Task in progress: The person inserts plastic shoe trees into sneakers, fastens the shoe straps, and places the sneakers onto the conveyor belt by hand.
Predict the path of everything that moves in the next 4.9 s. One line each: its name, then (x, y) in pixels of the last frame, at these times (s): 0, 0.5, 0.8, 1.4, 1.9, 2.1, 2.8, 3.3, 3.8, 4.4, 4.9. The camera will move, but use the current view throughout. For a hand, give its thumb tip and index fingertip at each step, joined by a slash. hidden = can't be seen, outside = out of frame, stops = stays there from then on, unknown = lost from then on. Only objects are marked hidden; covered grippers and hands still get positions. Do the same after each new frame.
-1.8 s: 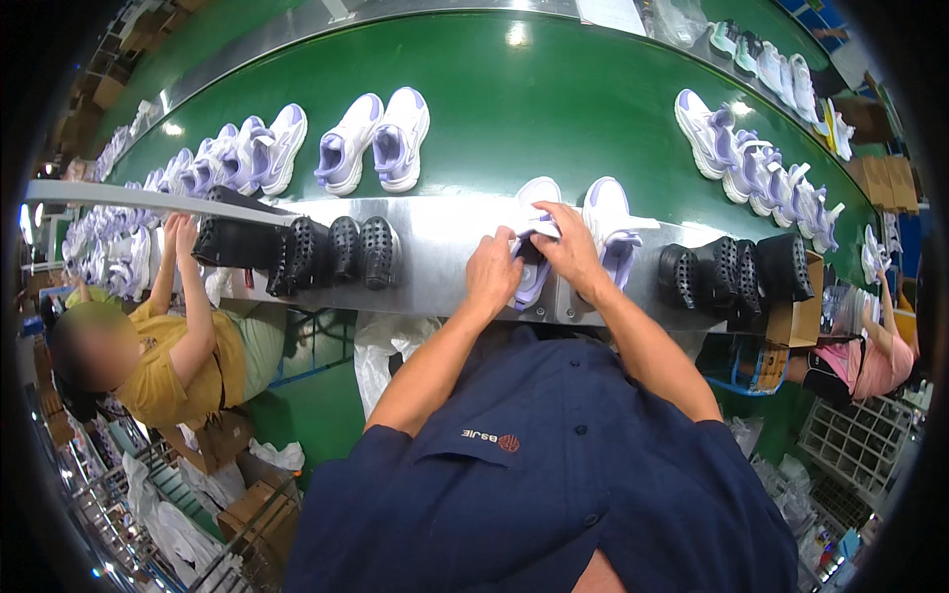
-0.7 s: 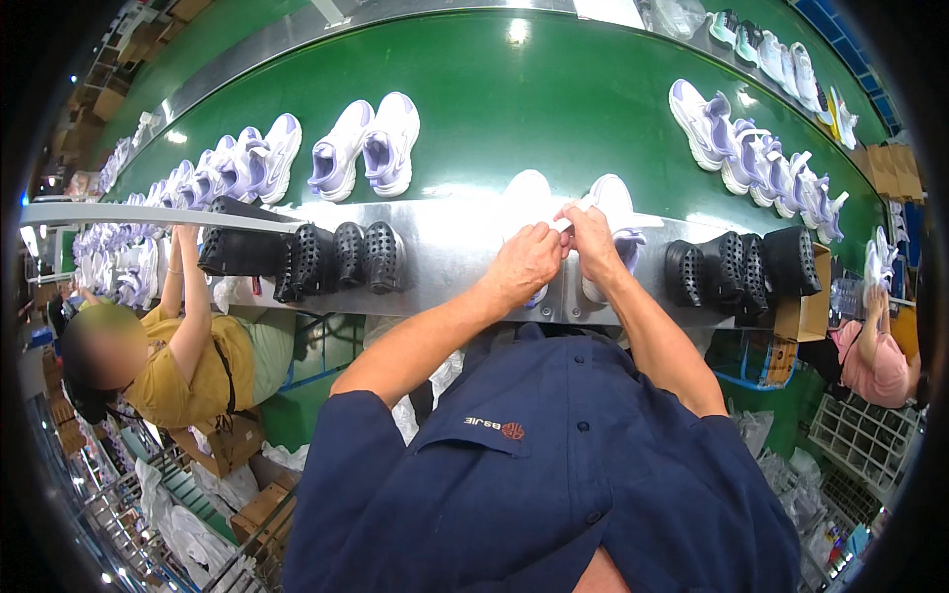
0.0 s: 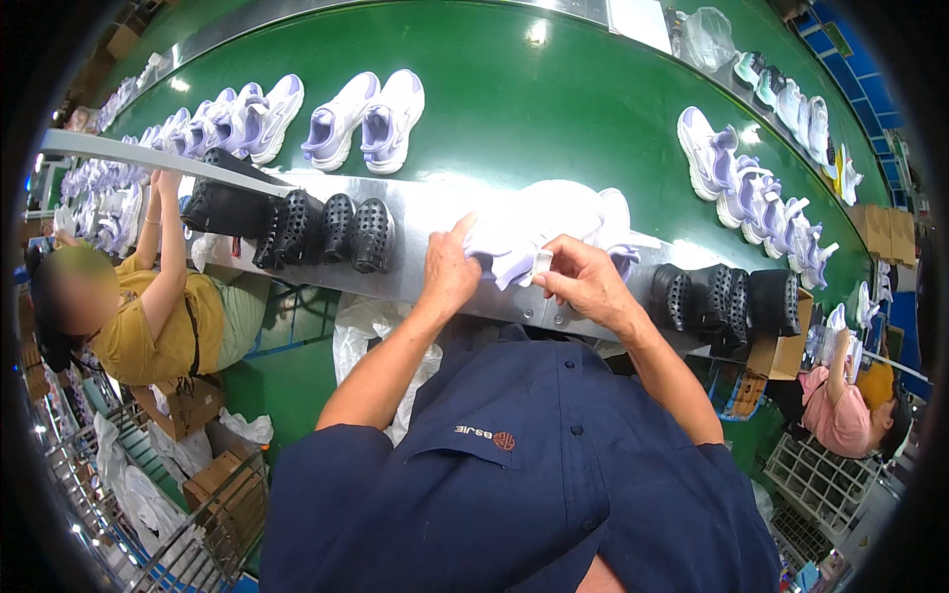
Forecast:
white and lavender sneaker: (531, 230) (518, 244) (514, 249) (489, 217) (481, 215) stops
white and lavender sneaker: (614, 225) (614, 225) (614, 225) (614, 225) (614, 225) (605, 250) (601, 246) (601, 246) (591, 246) (589, 249) (582, 245)
left hand: (464, 258)/(474, 217) (464, 234)/(504, 200) (466, 238)/(512, 209) (467, 257)/(456, 238) (465, 244)/(458, 236) (537, 276)/(532, 269) (558, 265)/(559, 262) (564, 261)/(546, 264) (563, 259)/(543, 260) (552, 252)/(548, 267) (550, 251)/(546, 269)
right hand: (537, 275)/(541, 269) (530, 262)/(530, 259) (520, 258)/(526, 259) (520, 240)/(529, 225) (542, 256)/(551, 246) (621, 273)/(631, 275) (573, 273)/(583, 275) (561, 274)/(570, 279) (582, 271)/(576, 271) (584, 243)/(580, 253) (568, 263)/(565, 275)

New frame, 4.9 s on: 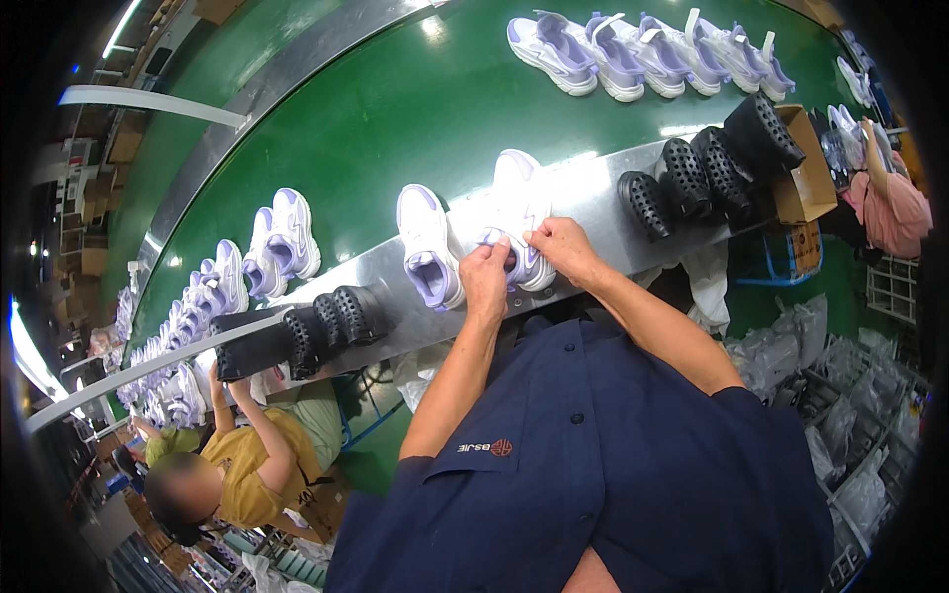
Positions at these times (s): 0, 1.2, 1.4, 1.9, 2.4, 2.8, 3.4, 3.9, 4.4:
white and lavender sneaker: (429, 245) (432, 239) (435, 243) (341, 188) (311, 206) stops
white and lavender sneaker: (520, 216) (539, 213) (482, 222) (389, 175) (359, 184) stops
white and lavender sneaker: (552, 55) (552, 55) (552, 55) (552, 55) (512, 75) (460, 218) (457, 231) stops
white and lavender sneaker: (617, 59) (617, 59) (617, 59) (617, 59) (563, 83) (522, 205) (524, 223) (536, 221) (545, 208)
black perforated plastic shoe tree: hidden hidden hidden hidden hidden (721, 164) (720, 168) (558, 230) (556, 221)
left hand: (503, 238)/(511, 254) (455, 303)/(452, 288) (486, 302)/(495, 273) (400, 212)/(383, 196) (444, 353)/(436, 342) (475, 235)/(440, 188) (500, 222)/(491, 200) (530, 200)/(530, 194) (552, 236)/(521, 177)
right hand: (528, 236)/(535, 247) (556, 249)/(565, 233) (515, 258)/(515, 240) (591, 156)/(592, 118) (537, 109)/(544, 103) (513, 276)/(510, 255) (725, 207)/(748, 209) (571, 251)/(595, 251) (567, 242)/(581, 224)

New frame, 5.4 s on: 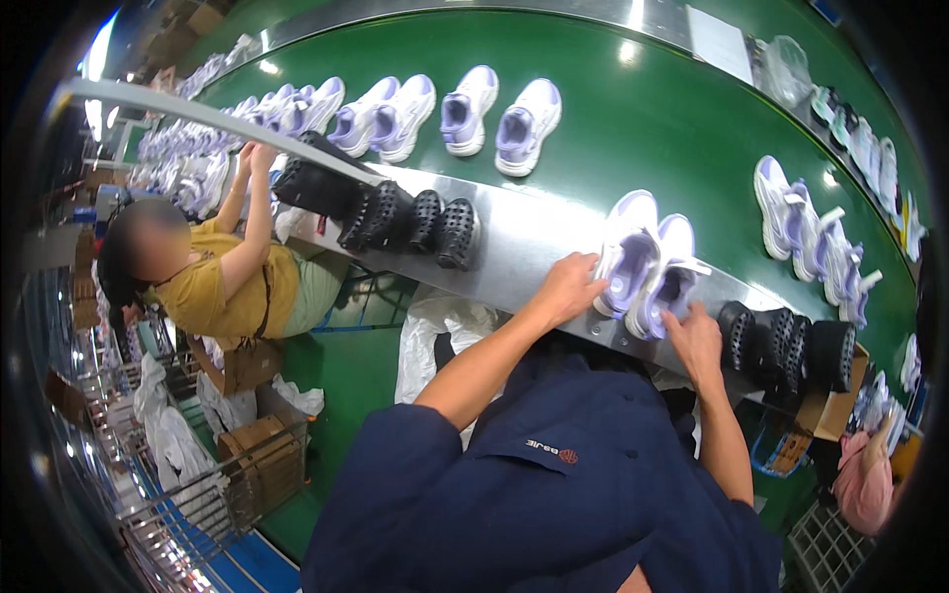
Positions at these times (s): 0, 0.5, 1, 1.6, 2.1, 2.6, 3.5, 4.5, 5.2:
white and lavender sneaker: (626, 252) (627, 251) (639, 238) (637, 237) (614, 253) (612, 234) (596, 233) (540, 132) (511, 120)
white and lavender sneaker: (663, 274) (677, 266) (677, 266) (677, 266) (677, 266) (677, 266) (677, 266) (589, 155) (566, 133)
white and lavender sneaker: (776, 208) (776, 208) (776, 208) (776, 208) (776, 208) (776, 208) (776, 208) (776, 208) (723, 164)
white and lavender sneaker: (805, 233) (805, 233) (805, 233) (805, 233) (805, 233) (805, 233) (805, 233) (805, 233) (752, 199)
black perforated plastic shoe tree: (380, 215) (372, 207) (614, 293) (634, 304) (634, 282) (627, 259) hidden hidden hidden
left hand: (593, 277)/(590, 254) (374, 230)/(353, 224) (618, 273)/(608, 240) (633, 245)/(631, 229) (629, 262)/(635, 257) (626, 250)/(632, 237) (578, 272)/(588, 239) (576, 200)/(572, 173) (583, 306)/(586, 296)
right hand: (668, 315)/(689, 312) (621, 323)/(632, 321) (631, 302)/(618, 314) (641, 325)/(663, 334) (631, 298)/(648, 302) (622, 272)/(634, 268) (600, 261)/(622, 253) (742, 258)/(765, 230) (703, 213)/(728, 173)

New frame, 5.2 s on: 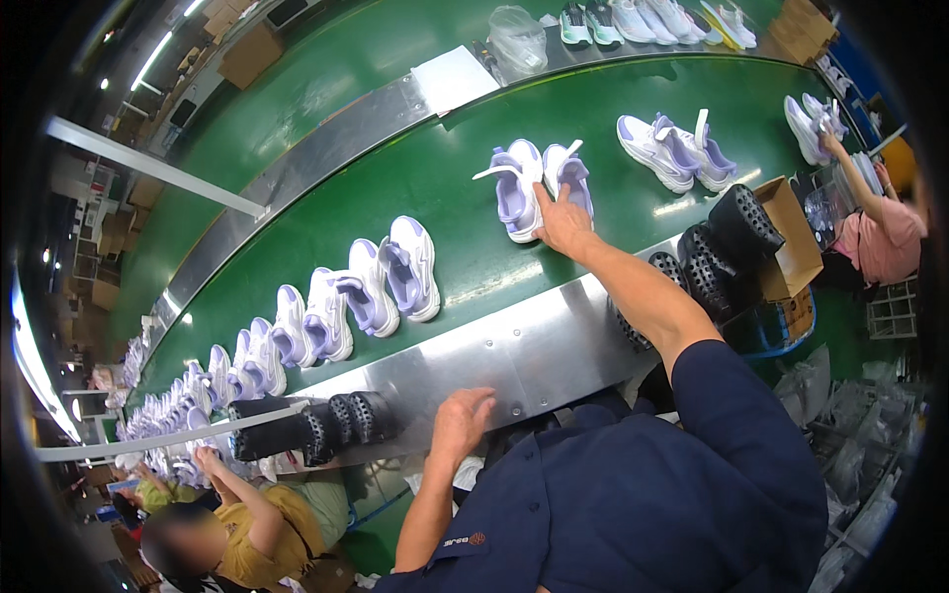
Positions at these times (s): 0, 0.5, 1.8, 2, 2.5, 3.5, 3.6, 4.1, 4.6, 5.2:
white and lavender sneaker: (517, 190) (512, 278) (473, 367) (473, 367) (473, 367) (482, 347) (489, 343) (498, 324) (498, 324) (489, 324)
white and lavender sneaker: (568, 187) (555, 271) (531, 336) (535, 327) (548, 310) stops
black perforated plastic shoe tree: hidden (712, 276) (559, 337) (559, 329) (568, 312) hidden hidden hidden hidden hidden
black perforated plastic shoe tree: hidden hidden hidden hidden (315, 431) (306, 437) (289, 435) (468, 426) (502, 399) (508, 341)
left hand: (488, 404)/(487, 393) (468, 394)/(452, 369) (551, 319)/(535, 319) (556, 320)/(544, 300) (552, 355)/(530, 327) (325, 443)/(305, 448) (317, 448)/(296, 454) (477, 377)/(471, 359) (497, 351)/(497, 344) (493, 327)/(499, 310)
right hand: (538, 241)/(531, 190) (523, 326)/(524, 307) (564, 358)/(590, 363) (566, 349)/(580, 330) (569, 324)/(582, 309) (515, 400)/(529, 400) (509, 398)/(523, 393) (486, 409)/(486, 406) (520, 418)/(545, 388) (519, 348)/(529, 338)

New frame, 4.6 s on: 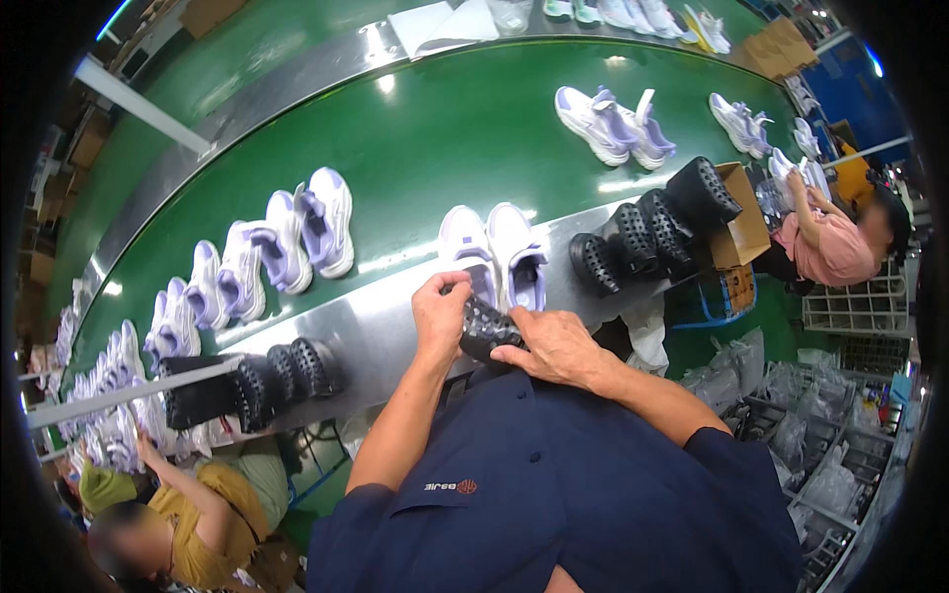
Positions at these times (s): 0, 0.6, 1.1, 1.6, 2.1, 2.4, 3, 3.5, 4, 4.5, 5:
white and lavender sneaker: (467, 255) (457, 260) (454, 263) (467, 267) (472, 268) (473, 266) (462, 274) (462, 281) (454, 323) (454, 313) (451, 325)
black perforated plastic shoe tree: (486, 329) (483, 273) (469, 276) hidden hidden hidden hidden hidden hidden hidden hidden
left hand: (467, 286)/(466, 279) (460, 264)/(467, 246) (463, 284)/(441, 262) (450, 293)/(441, 276) (455, 294)/(454, 274) (466, 286)/(472, 265) (473, 317)/(468, 299) (439, 335)/(425, 305) (404, 344)/(404, 296) (405, 335)/(408, 286) (410, 337)/(420, 288)
right hand: (501, 352)/(523, 322) (486, 287)/(497, 277) (481, 275)/(488, 263) (468, 288)/(446, 278) (490, 274)/(475, 251) (501, 255)/(499, 250) (483, 270)/(483, 265) (481, 319)/(485, 311) (484, 335)/(474, 319) (479, 338)/(483, 331) (457, 336)/(462, 326)

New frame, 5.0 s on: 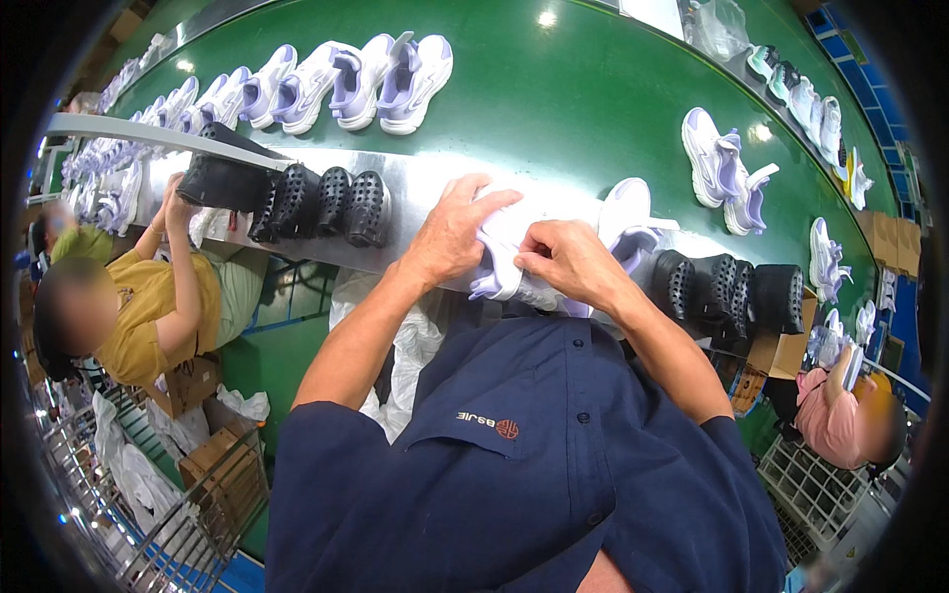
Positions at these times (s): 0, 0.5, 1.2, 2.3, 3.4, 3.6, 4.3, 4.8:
white and lavender sneaker: (519, 248) (502, 198) stops
white and lavender sneaker: (627, 227) (627, 227) (616, 237) (614, 238) (598, 228) (600, 232) (598, 255) (593, 242)
left hand: (471, 235)/(513, 196) (477, 238)/(455, 213) (573, 258)/(574, 246) (586, 265)/(577, 255) (563, 249)/(566, 241) (564, 259)/(551, 254) (568, 259)/(560, 268) (559, 253)/(553, 262)
right hand: (523, 261)/(532, 255) (511, 232)/(519, 209) (615, 263)/(624, 270) (570, 261)/(581, 266) (575, 263)/(583, 267) (572, 267)/(580, 272) (588, 211)/(590, 227) (586, 257)/(587, 267)

